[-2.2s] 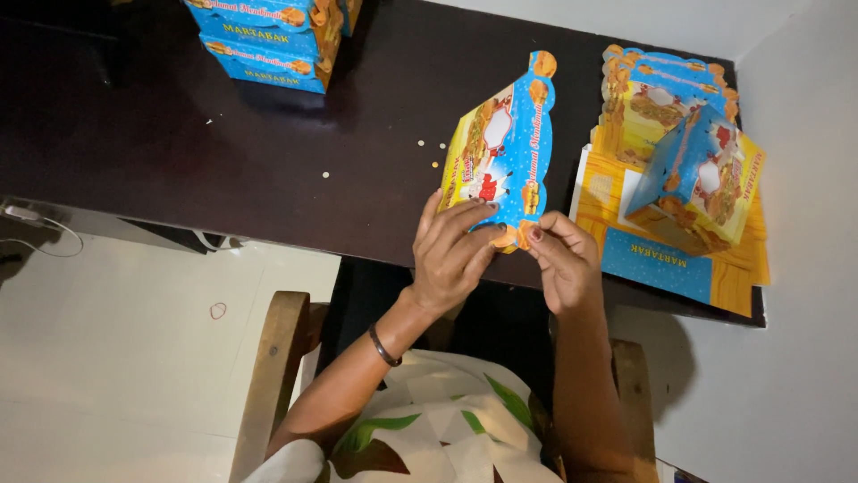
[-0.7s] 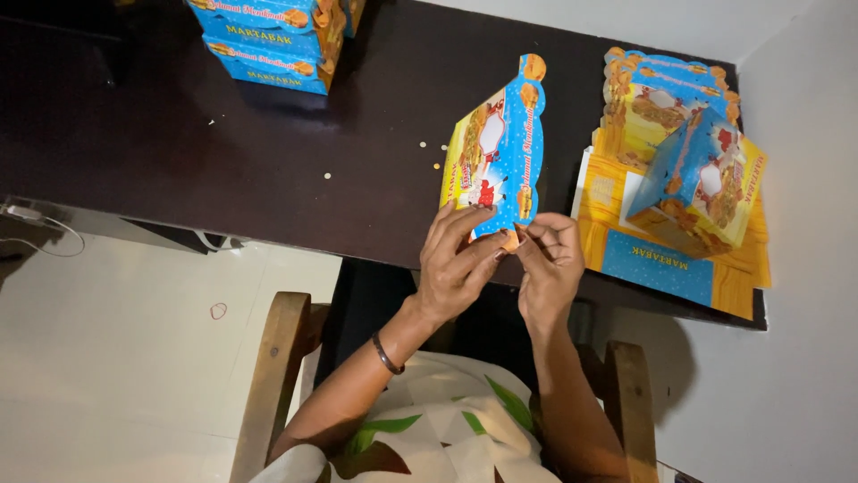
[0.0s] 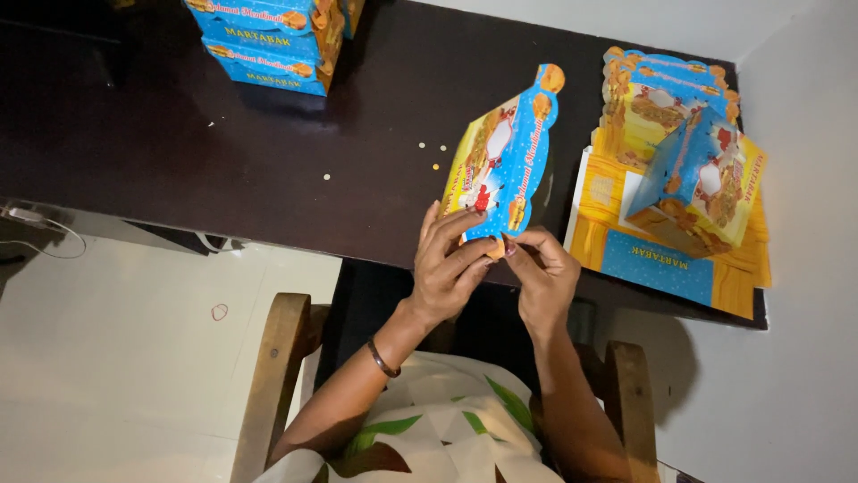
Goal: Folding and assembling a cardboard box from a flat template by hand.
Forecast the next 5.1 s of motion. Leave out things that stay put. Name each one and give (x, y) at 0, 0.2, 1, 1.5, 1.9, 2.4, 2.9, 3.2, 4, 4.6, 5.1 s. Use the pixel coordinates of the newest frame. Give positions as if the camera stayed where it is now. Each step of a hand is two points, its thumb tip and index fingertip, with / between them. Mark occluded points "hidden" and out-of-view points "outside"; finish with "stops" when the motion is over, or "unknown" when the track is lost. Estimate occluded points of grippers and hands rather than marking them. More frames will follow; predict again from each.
blue and yellow cardboard martabak box: (499, 164) (501, 164) (506, 169) (510, 169) (509, 169) (514, 168) (516, 175) stops
left hand: (491, 257)/(496, 244) (487, 258)/(493, 246) (475, 258)/(481, 246) (471, 256)/(479, 249) (474, 253)/(479, 247) (498, 259)/(499, 231) (500, 246)/(504, 236) (493, 248)/(499, 239) (494, 251)/(497, 231) (494, 263)/(501, 238) (489, 261)/(499, 237)
right hand: (505, 244)/(509, 241) (501, 245)/(504, 242) (499, 245)/(494, 241) (493, 245)/(489, 244) (483, 238)/(479, 223) (487, 245)/(481, 221) (493, 242)/(483, 221) (493, 242)/(485, 228) (502, 256)/(502, 248) (486, 258)/(497, 255) (488, 256)/(493, 255)

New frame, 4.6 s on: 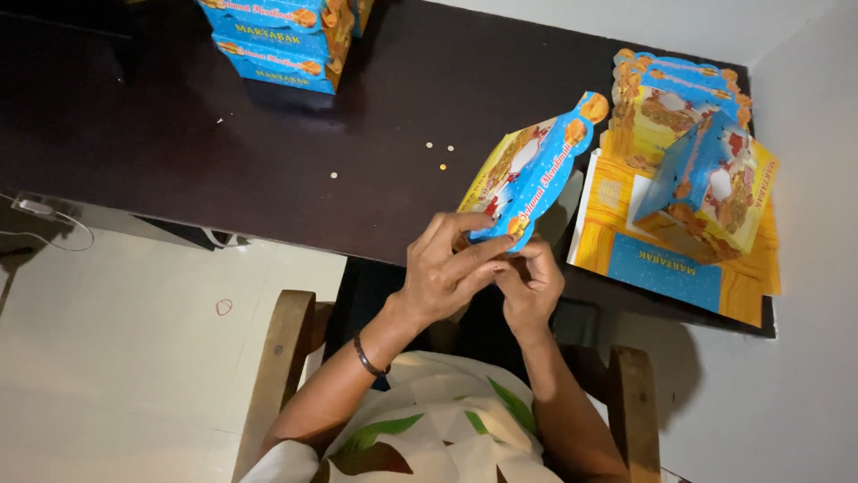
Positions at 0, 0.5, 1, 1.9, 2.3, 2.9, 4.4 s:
blue and yellow cardboard martabak box: (528, 177) (526, 179) (496, 172) (510, 175) (498, 177) (497, 174) (488, 171)
left hand: (503, 264)/(511, 239) (498, 263)/(509, 239) (481, 263)/(492, 239) (473, 255)/(479, 232) (474, 256)/(482, 232) (470, 252)/(477, 230) (488, 246)/(454, 193)
right hand: (494, 260)/(505, 257) (496, 257)/(502, 256) (495, 255)/(501, 250) (511, 240)/(516, 243) (519, 242)/(526, 250) (514, 240)/(519, 232) (503, 227)/(502, 225)

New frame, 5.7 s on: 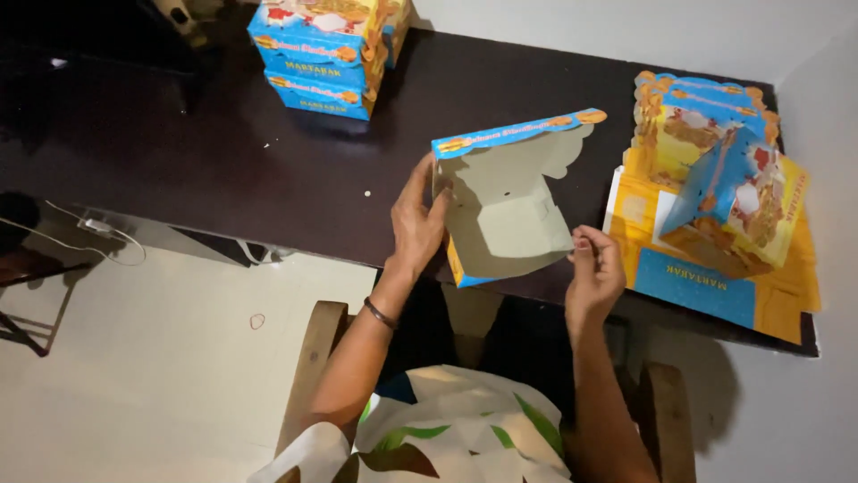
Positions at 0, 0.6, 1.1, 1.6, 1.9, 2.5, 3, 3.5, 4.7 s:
blue and yellow cardboard martabak box: (507, 201) (475, 205) (474, 205) (473, 207) (472, 208) (468, 200) stops
left hand: (450, 189)/(436, 150) (420, 183)/(390, 141) (411, 205)/(382, 170) (434, 239)/(439, 223) (439, 239)/(449, 222) (427, 217)/(440, 203) (386, 172)/(375, 150) (399, 143)/(397, 139) (397, 146)/(398, 138)
right hand: (584, 240)/(584, 229) (553, 244)/(550, 233) (550, 172)/(567, 148) (551, 172)/(551, 172) (553, 178)/(552, 181) (546, 176)/(546, 175) (546, 178)/(544, 179) (548, 180)/(546, 182) (544, 186)/(540, 179)

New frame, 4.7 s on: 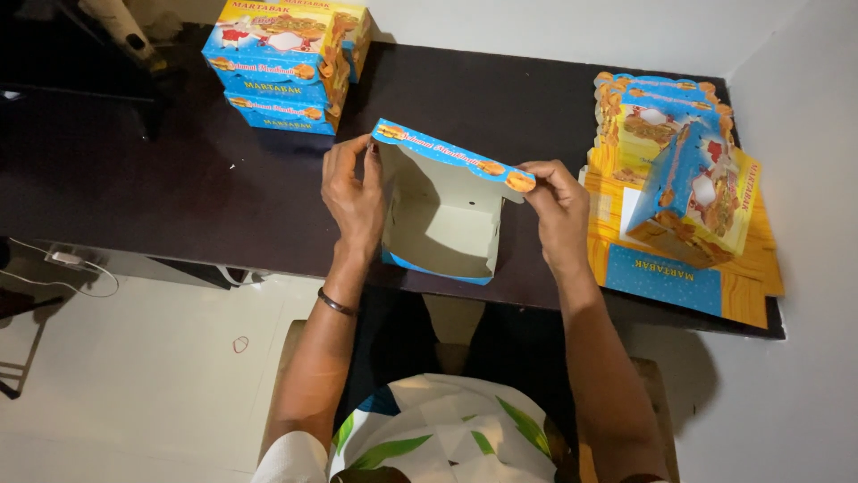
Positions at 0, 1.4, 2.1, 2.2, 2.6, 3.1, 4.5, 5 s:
blue and yellow cardboard martabak box: (445, 201) (427, 223) (436, 226) stops
left hand: (372, 148)/(373, 140) (469, 247)/(472, 244) (465, 266)/(470, 267) (465, 268)/(469, 270) (463, 268)/(465, 268) (473, 274)/(471, 269) (475, 274)/(463, 285) (476, 277)/(472, 275)
right hand: (521, 183)/(517, 176) (510, 247)/(509, 222) (494, 262)/(504, 232) (497, 261)/(502, 238) (498, 263)/(498, 245) (496, 266)/(488, 244) (500, 272)/(491, 255) (493, 268)/(495, 260)

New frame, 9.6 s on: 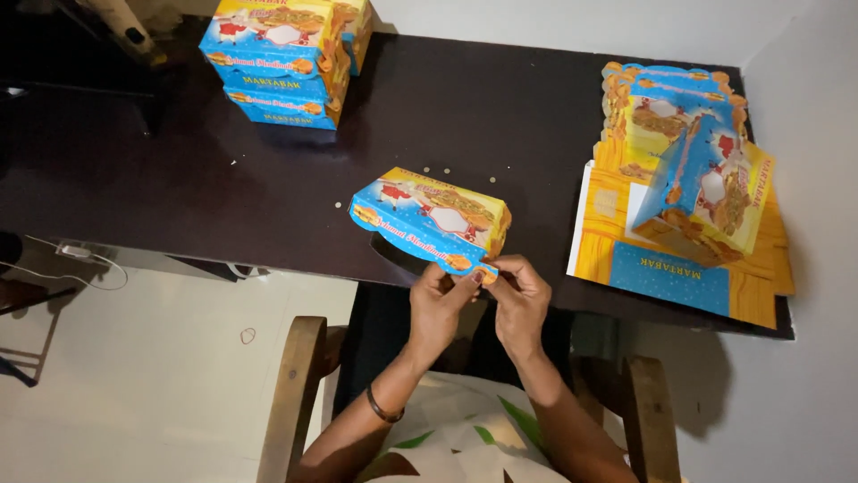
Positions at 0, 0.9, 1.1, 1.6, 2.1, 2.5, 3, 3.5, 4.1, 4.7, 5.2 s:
left hand: (476, 276)/(470, 273) (470, 276)/(467, 273) (468, 275)/(465, 271) (465, 273)/(463, 266) (471, 274)/(468, 273) (476, 273)/(474, 267) (478, 277)/(475, 268) (477, 272)/(480, 266) stops
right hand: (479, 273)/(488, 269) (495, 270)/(491, 259) (492, 276)/(492, 254) (490, 261)/(483, 253) (496, 266)/(487, 260) (495, 271)/(485, 262) (495, 270)/(486, 263) (493, 266)/(489, 258) (497, 268)/(495, 260) stops

